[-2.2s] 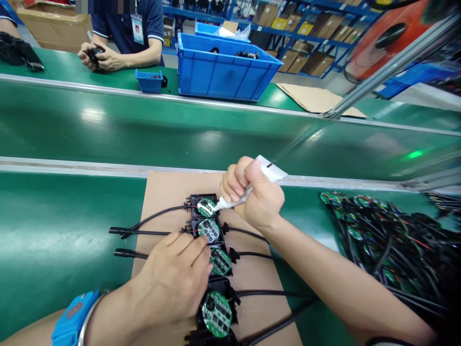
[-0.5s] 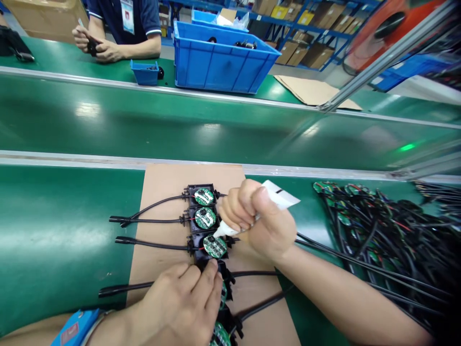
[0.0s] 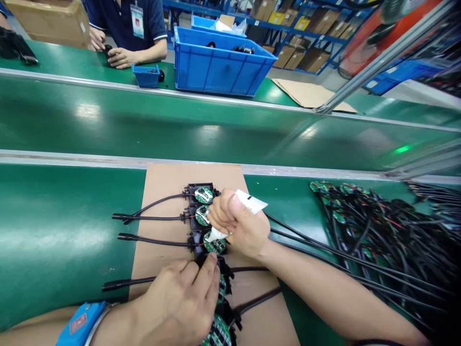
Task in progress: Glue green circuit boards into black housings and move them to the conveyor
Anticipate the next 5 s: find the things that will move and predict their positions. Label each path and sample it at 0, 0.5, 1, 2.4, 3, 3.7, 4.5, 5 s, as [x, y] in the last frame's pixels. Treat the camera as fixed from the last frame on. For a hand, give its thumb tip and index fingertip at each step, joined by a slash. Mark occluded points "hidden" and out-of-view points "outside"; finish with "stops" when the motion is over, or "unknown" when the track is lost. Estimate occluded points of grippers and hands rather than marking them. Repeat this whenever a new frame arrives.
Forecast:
white glue tube: [238, 213] [257, 225] [257, 219] [267, 306] [253, 286] outside outside outside
left hand: [209, 295]/[220, 269] [207, 296]/[218, 270] [202, 290]/[217, 268] outside/[213, 323] outside/[211, 322] outside outside outside
right hand: [233, 195]/[235, 220] [253, 207]/[252, 231] [253, 203]/[251, 226] [254, 305]/[258, 324] [239, 282]/[244, 301] outside outside outside

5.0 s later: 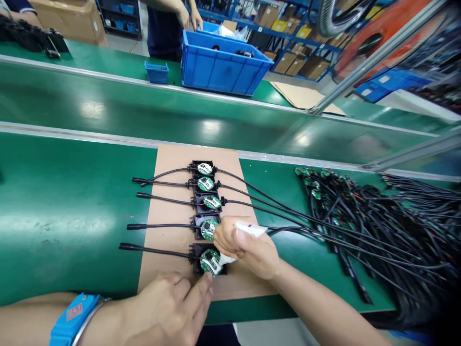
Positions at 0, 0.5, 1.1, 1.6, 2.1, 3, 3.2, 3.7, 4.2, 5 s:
white glue tube: [241, 238] [236, 251] [255, 147] [264, 165] stops
green circuit board with cables: [211, 261] [211, 261] [211, 261] [211, 261] [217, 257] [211, 256] [209, 253] [208, 252] [208, 252] [210, 256]
left hand: [196, 308]/[213, 290] [230, 257]/[234, 253] [236, 204]/[226, 194] [174, 259]/[183, 252] [189, 260]/[189, 262] [196, 260]/[196, 265] [195, 259]/[197, 262] [190, 257]/[198, 257] [195, 264]/[193, 270] [199, 274]/[209, 269]
right hand: [237, 231]/[241, 249] [267, 310]/[247, 285] [253, 156]/[256, 149] [255, 221]/[251, 223] [258, 260]/[249, 261] [228, 278]/[220, 267] [222, 275]/[212, 255] [221, 276]/[209, 253] [221, 279]/[211, 252] [242, 274]/[235, 274]

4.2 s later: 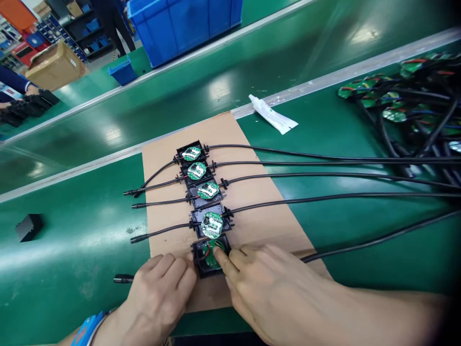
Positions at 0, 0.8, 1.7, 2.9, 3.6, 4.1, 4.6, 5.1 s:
left hand: [188, 275]/[194, 279] [205, 282]/[219, 272] [200, 287]/[225, 262] [183, 263]/[190, 262] [181, 225]/[184, 229] [184, 231]/[192, 235] [188, 229]/[196, 229] [187, 231]/[196, 235]
right hand: [234, 284]/[217, 252] [256, 278]/[248, 278] [244, 253]/[248, 262] [208, 295]/[197, 262] [248, 209]/[238, 207] [257, 229]/[254, 240] [234, 233]/[219, 226] [232, 234]/[212, 222]

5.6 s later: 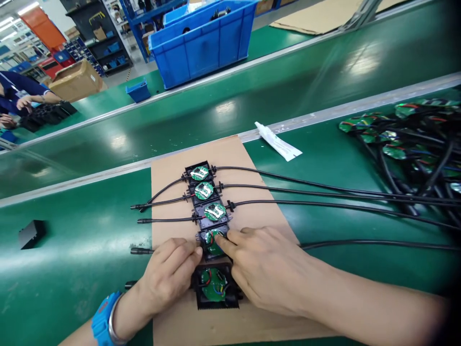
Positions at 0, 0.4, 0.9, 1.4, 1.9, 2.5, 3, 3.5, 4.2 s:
green circuit board with cables: [214, 241] [213, 241] [216, 244] [216, 242] [221, 240] [216, 250] stops
left hand: [192, 257]/[202, 257] [190, 256]/[201, 258] [207, 260]/[216, 262] [203, 263]/[217, 263] [211, 268]/[225, 253] [200, 250]/[218, 238] [178, 221]/[185, 222] [192, 218]/[197, 224] [191, 220]/[195, 225]
right hand: [236, 260]/[220, 246] [233, 259]/[220, 247] [248, 261]/[244, 262] [236, 237]/[247, 256] [241, 246]/[252, 258] [240, 224]/[237, 231] [244, 214]/[238, 218] [241, 222]/[233, 227] [222, 219]/[222, 227]

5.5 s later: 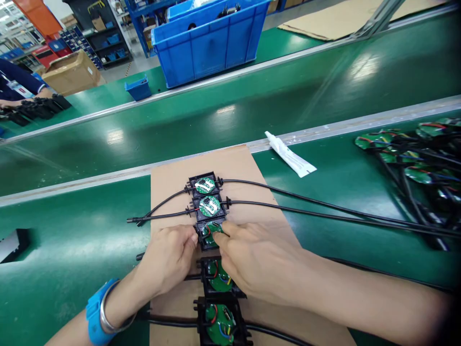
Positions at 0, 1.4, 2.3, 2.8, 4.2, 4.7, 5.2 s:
green circuit board with cables: [213, 233] [216, 235] [216, 232] [220, 234] [212, 249] stops
green circuit board with cables: [210, 206] [210, 206] [210, 206] [210, 206] [212, 210] [208, 209] [210, 217]
left hand: [193, 232]/[188, 251] [207, 249]/[211, 254] [202, 252]/[222, 237] [205, 252]/[224, 236] [191, 211]/[191, 207] [195, 210]/[195, 209] [191, 212]/[195, 219]
right hand: [227, 251]/[226, 255] [241, 234]/[239, 242] [247, 240]/[246, 240] [241, 233]/[242, 235] [242, 215]/[245, 224] [221, 213]/[220, 212] [223, 225]/[216, 220]

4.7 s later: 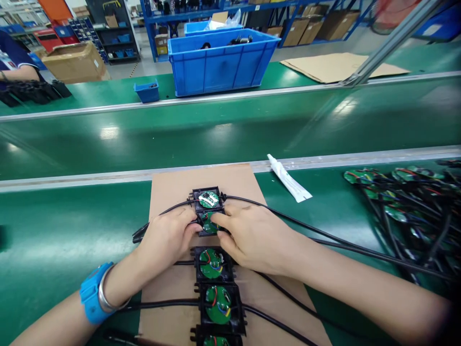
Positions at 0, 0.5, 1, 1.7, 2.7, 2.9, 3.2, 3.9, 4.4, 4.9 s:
green circuit board with cables: [210, 223] [211, 232] [212, 229] [214, 235] [214, 231] [217, 231] [216, 229] [212, 236] stops
left hand: [197, 223]/[197, 222] [194, 226]/[196, 233] [190, 231]/[186, 232] [200, 247]/[204, 232] [203, 247]/[224, 236] [206, 245]/[220, 236] [200, 244]/[225, 232] [183, 205]/[187, 200] [190, 196]/[190, 199] [189, 198]/[191, 201]
right hand: [224, 230]/[222, 228] [224, 242]/[216, 236] [225, 242]/[219, 239] unknown

